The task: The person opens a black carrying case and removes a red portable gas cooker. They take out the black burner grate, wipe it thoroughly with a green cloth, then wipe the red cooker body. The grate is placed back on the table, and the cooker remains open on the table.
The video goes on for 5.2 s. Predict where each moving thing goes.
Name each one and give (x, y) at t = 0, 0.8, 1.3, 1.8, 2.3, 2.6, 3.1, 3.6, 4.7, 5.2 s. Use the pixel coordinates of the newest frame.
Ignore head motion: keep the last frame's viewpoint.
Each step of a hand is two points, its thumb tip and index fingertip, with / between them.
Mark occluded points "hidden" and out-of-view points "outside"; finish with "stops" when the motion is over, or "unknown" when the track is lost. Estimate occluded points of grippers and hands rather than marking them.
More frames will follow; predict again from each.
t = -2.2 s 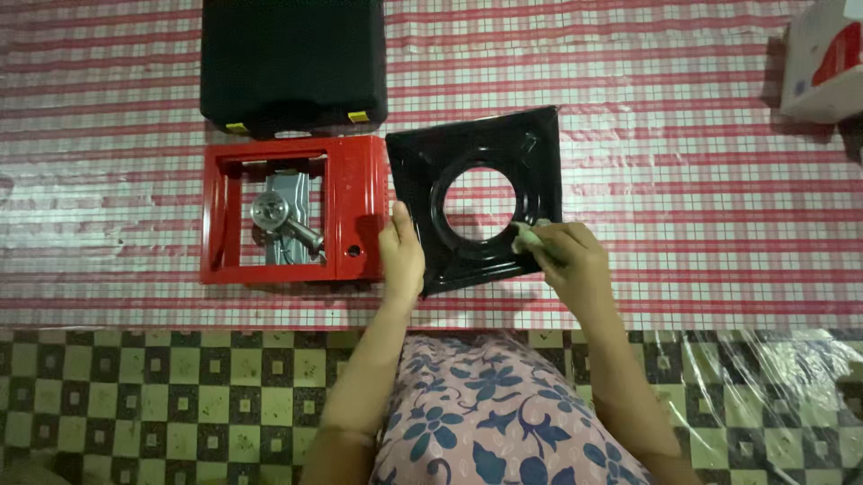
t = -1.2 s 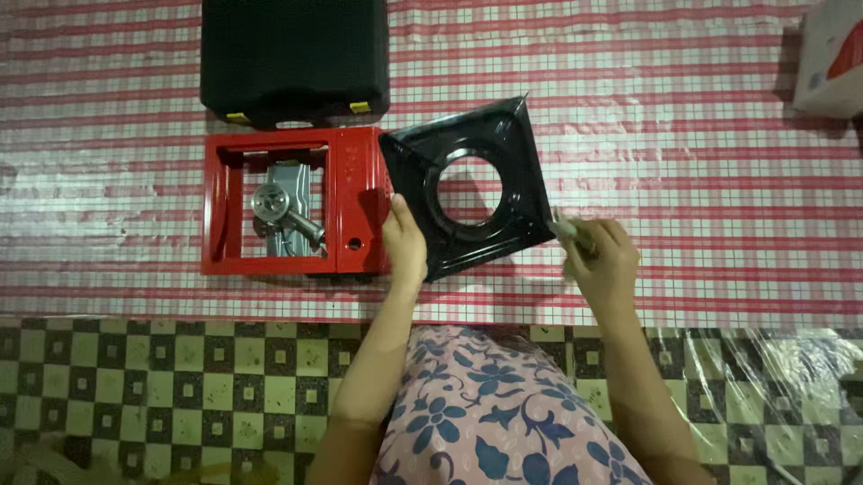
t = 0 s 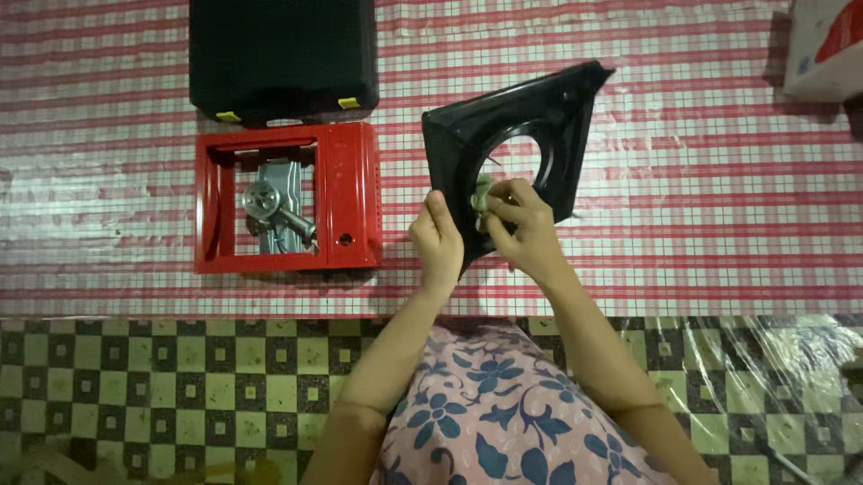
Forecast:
black burner grate: (512, 164) (516, 184) (513, 182) (510, 184) (504, 192) (498, 195) (509, 206) (511, 200) (517, 184) (478, 181)
green cloth: (484, 199) (531, 186) (536, 202) (493, 257) (503, 255) (589, 190) (554, 174) (520, 197) (478, 231) (519, 219)
left hand: (439, 198)/(448, 224) (448, 223)/(458, 242) (451, 220)/(459, 233) (443, 215)/(455, 235) (438, 215)/(447, 242) (426, 212)/(435, 238) (444, 221)/(454, 246) (445, 219)/(453, 242) (448, 219)/(461, 243) (419, 212)/(429, 237)
right hand: (491, 212)/(486, 199) (541, 171)/(545, 163) (543, 207)/(544, 184) (505, 235)/(494, 226) (504, 229)/(504, 216) (607, 186)/(618, 185) (539, 198)/(543, 181) (530, 197)/(527, 176) (493, 228)/(497, 227) (520, 236)/(518, 228)

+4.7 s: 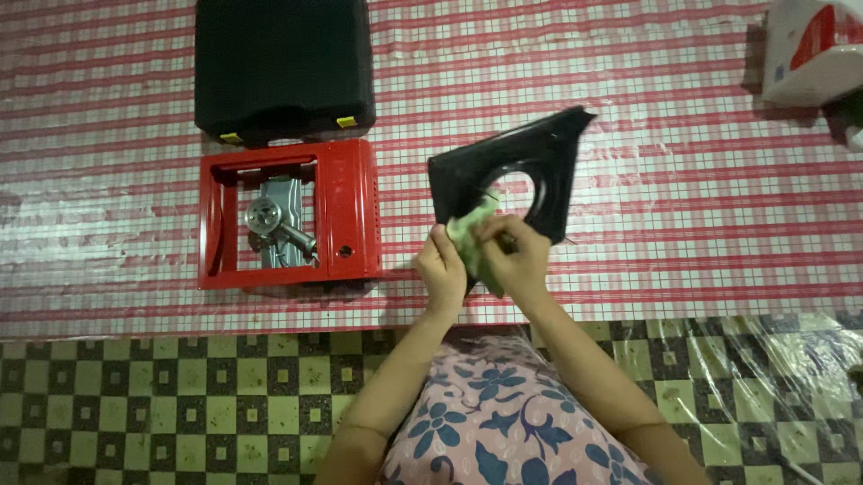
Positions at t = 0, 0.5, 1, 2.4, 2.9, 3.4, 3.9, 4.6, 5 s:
black burner grate: (507, 191) (469, 189) (478, 192) (483, 195) (489, 192) (487, 191) (475, 187) (502, 227) (490, 206)
green cloth: (471, 237) (511, 225) (505, 210) (506, 220) (497, 192) (484, 224) (591, 214) (603, 213) (607, 179)
left hand: (441, 227)/(455, 250) (412, 221)/(423, 245) (421, 229)/(434, 243) (423, 220)/(433, 247) (431, 225)/(441, 243) (432, 227)/(440, 236) (396, 207)/(405, 234) (420, 203)/(462, 208) (422, 213)/(456, 213)
right hand: (485, 234)/(489, 233) (512, 242)/(510, 233) (505, 236)/(510, 207) (499, 235)/(508, 219) (508, 201)/(513, 194) (505, 239)/(496, 221) (609, 194)/(614, 182) (571, 214)/(572, 208) (610, 166)/(635, 153)

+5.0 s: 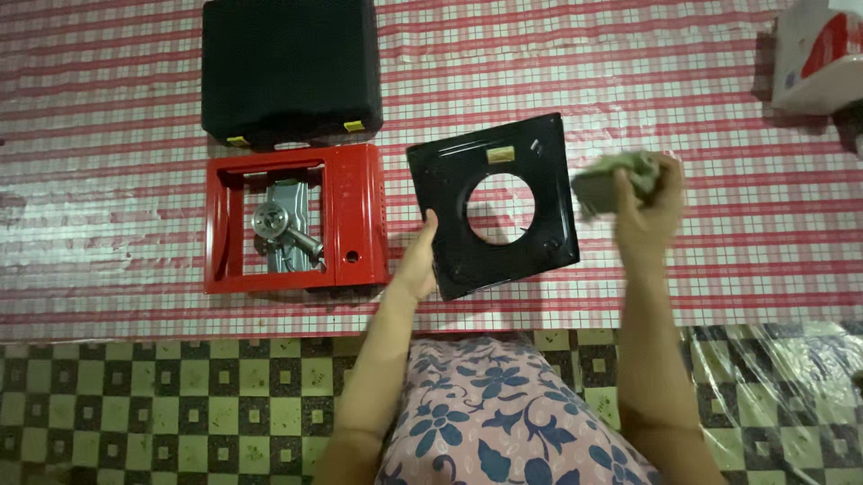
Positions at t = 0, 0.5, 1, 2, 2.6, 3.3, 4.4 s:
black burner grate: (496, 207) (521, 217) (517, 220) (495, 211) (477, 199) (503, 216) (501, 216)
green cloth: (615, 182) (514, 154) (564, 163) (485, 230) (480, 253) (493, 215) (499, 241)
left hand: (428, 214)/(461, 215) (450, 223)/(454, 229) (440, 229)/(455, 239) (415, 213)/(438, 219) (398, 210)/(408, 213) (467, 237)/(466, 229) (447, 227)/(430, 236)
right hand: (617, 169)/(643, 156) (513, 155)/(506, 140) (584, 141)/(592, 96) (453, 261)/(431, 239) (465, 278)/(460, 265) (504, 204)/(505, 190) (537, 216)/(516, 196)

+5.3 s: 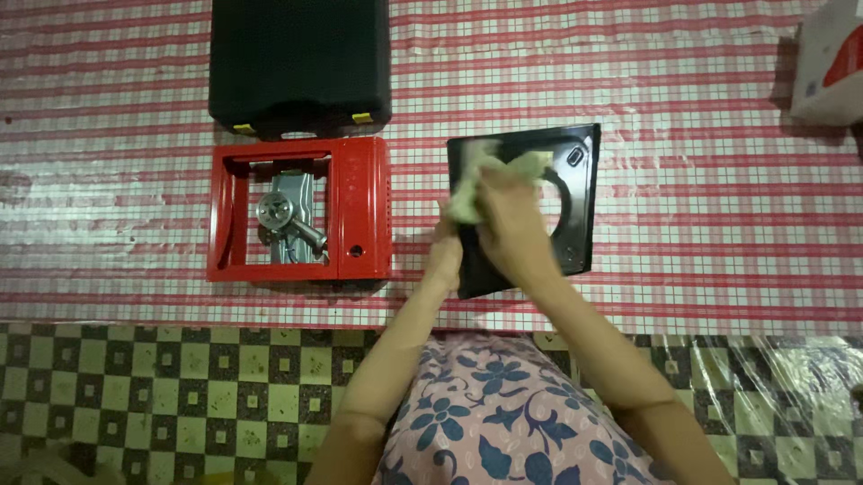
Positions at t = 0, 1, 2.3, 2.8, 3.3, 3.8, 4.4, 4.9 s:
black burner grate: (526, 209) (490, 181) (544, 243) (534, 245) (527, 228) (497, 206) (537, 241) (540, 239)
green cloth: (485, 181) (563, 213) (465, 216) (564, 182) (493, 243) (581, 251) (496, 199) (500, 203)
left hand: (447, 204)/(457, 203) (406, 186)/(444, 186) (462, 233)/(479, 229) (451, 237)/(461, 248) (440, 217)/(474, 231) (417, 206)/(433, 217) (456, 228)/(470, 239) (468, 236)/(481, 260)
right hand: (485, 215)/(490, 198) (564, 237)/(555, 228) (471, 227)/(462, 217) (572, 201)/(566, 180) (478, 288)/(466, 272) (582, 263)/(582, 260) (474, 235)/(468, 217) (476, 228)/(467, 212)

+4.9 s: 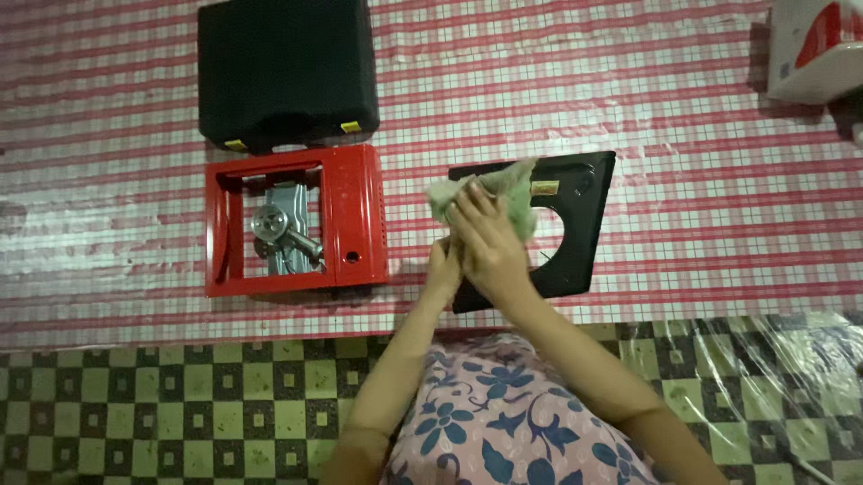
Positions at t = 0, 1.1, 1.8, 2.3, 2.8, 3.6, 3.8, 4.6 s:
black burner grate: (530, 232) (504, 213) (501, 211) (524, 222) (513, 227) (507, 226) (537, 272) (496, 223)
green cloth: (485, 197) (481, 226) (481, 248) (486, 183) (560, 205) (600, 256) (624, 296) (571, 238)
left hand: (459, 232)/(473, 256) (422, 216)/(459, 224) (416, 204)/(447, 215) (448, 211)/(447, 225) (429, 209)/(435, 219) (451, 244)/(449, 230) (480, 295)/(490, 279) (434, 216)/(439, 223)
right hand: (464, 223)/(454, 207) (470, 267)/(453, 243) (471, 282)/(454, 264) (500, 219)/(482, 191) (538, 200)/(531, 179) (622, 226)/(596, 225) (620, 215)/(573, 245) (554, 225)/(572, 202)

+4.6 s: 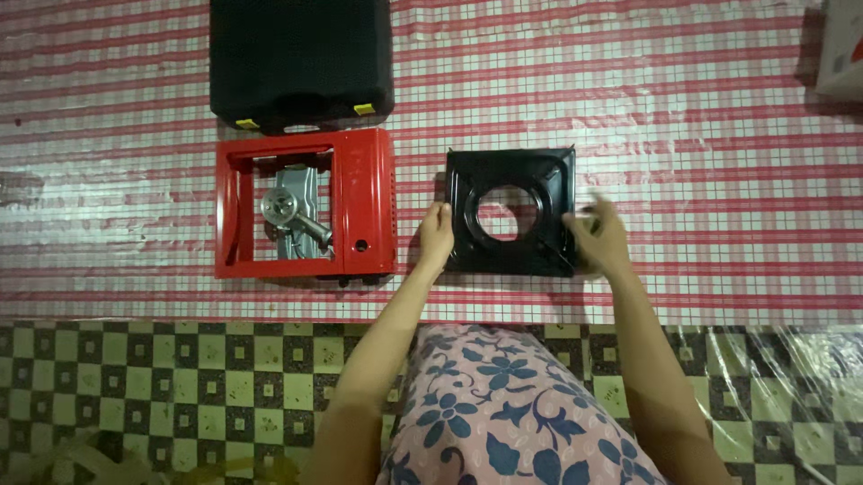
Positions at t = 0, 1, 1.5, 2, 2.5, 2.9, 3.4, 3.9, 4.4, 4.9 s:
black burner grate: (510, 213) (504, 208) (506, 203) (503, 208) (407, 213) (206, 242) (259, 233) (321, 238) (421, 245) (424, 242)
green cloth: (588, 232) (551, 220) (458, 177) (547, 230) (501, 292) (461, 278) (448, 278) (506, 279) (615, 259) (610, 260)
red portable gas cooker: (305, 205) (305, 205) (305, 205) (305, 205) (305, 205) (305, 205) (339, 227) (399, 217) (509, 203) (510, 205)
left hand: (446, 204)/(451, 211) (449, 203)/(448, 205) (445, 202)/(449, 201) (445, 203)/(450, 204) (347, 234)/(361, 230) (237, 272)/(251, 268) (255, 257)/(268, 257) (303, 248)/(316, 248) (411, 259)/(401, 254) (412, 250)/(413, 254)
right hand: (571, 217)/(591, 193) (552, 229)/(559, 219) (451, 205)/(453, 198) (566, 204)/(572, 200) (497, 256)/(493, 242) (438, 239)/(446, 232) (409, 235)/(451, 224) (476, 231)/(492, 231) (580, 210)/(596, 206) (579, 208)/(596, 208)

